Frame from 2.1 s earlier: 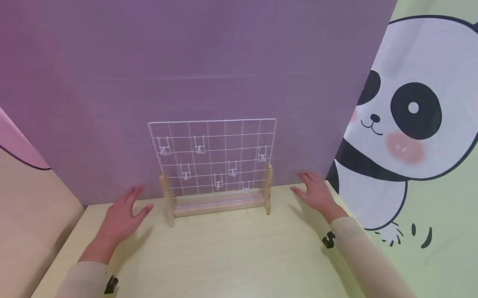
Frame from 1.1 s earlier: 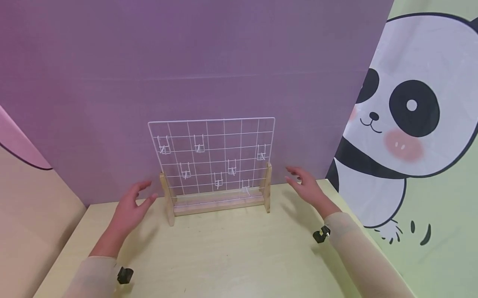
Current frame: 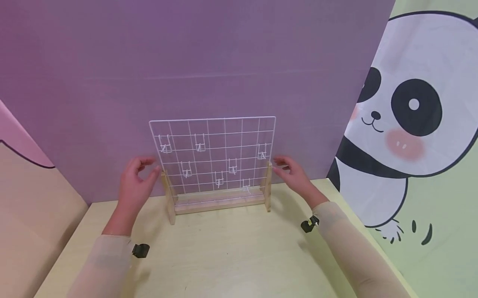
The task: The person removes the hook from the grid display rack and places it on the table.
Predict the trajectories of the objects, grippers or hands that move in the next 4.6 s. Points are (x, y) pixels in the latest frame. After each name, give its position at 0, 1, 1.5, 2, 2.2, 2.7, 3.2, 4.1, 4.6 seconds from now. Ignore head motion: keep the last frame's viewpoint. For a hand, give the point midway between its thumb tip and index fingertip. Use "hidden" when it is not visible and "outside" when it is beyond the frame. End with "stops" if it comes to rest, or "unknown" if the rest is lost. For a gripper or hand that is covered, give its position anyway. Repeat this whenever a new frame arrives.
white wire hook: (165, 147) (165, 147) (166, 146) (166, 146) (165, 145) (162, 142) (163, 146) (160, 168) (166, 182)
left hand: (153, 163) (159, 149) (160, 150) (159, 150) (159, 149) (154, 143) (151, 146) (150, 170) (157, 185)

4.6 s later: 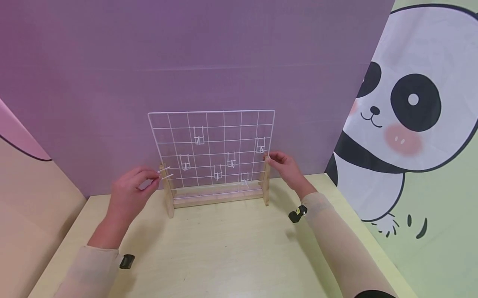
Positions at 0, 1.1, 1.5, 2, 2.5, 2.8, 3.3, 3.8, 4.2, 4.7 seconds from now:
white wire hook: (164, 175) (179, 190) (182, 196) (184, 200) (186, 206) stops
left hand: (155, 179) (171, 195) (174, 199) (175, 203) (176, 207) (177, 209) (177, 210) (176, 211) (178, 215) (179, 217)

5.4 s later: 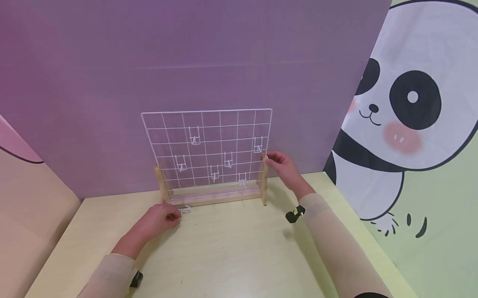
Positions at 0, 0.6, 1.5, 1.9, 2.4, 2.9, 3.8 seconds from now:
left hand: (176, 219) (177, 214) (175, 194) (172, 181) (176, 173) (178, 171) (174, 165)

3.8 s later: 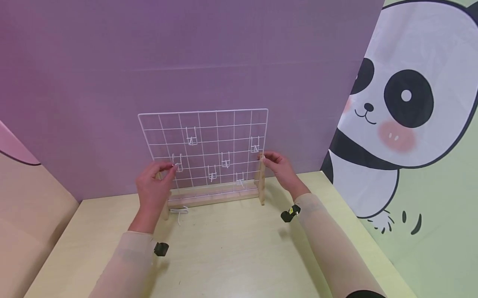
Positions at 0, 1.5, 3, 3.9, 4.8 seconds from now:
white wire hook: (177, 165) (179, 160) (190, 177) (194, 190) (200, 198)
left hand: (171, 166) (171, 164) (181, 181) (185, 191) (190, 200)

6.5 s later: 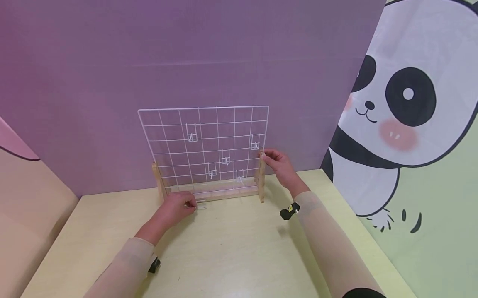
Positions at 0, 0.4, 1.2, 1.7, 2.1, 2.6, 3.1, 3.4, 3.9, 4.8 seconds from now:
left hand: (190, 207) (193, 209) (192, 211) (192, 211) (190, 206) (188, 197) (187, 180) (186, 168) (183, 151) (187, 140)

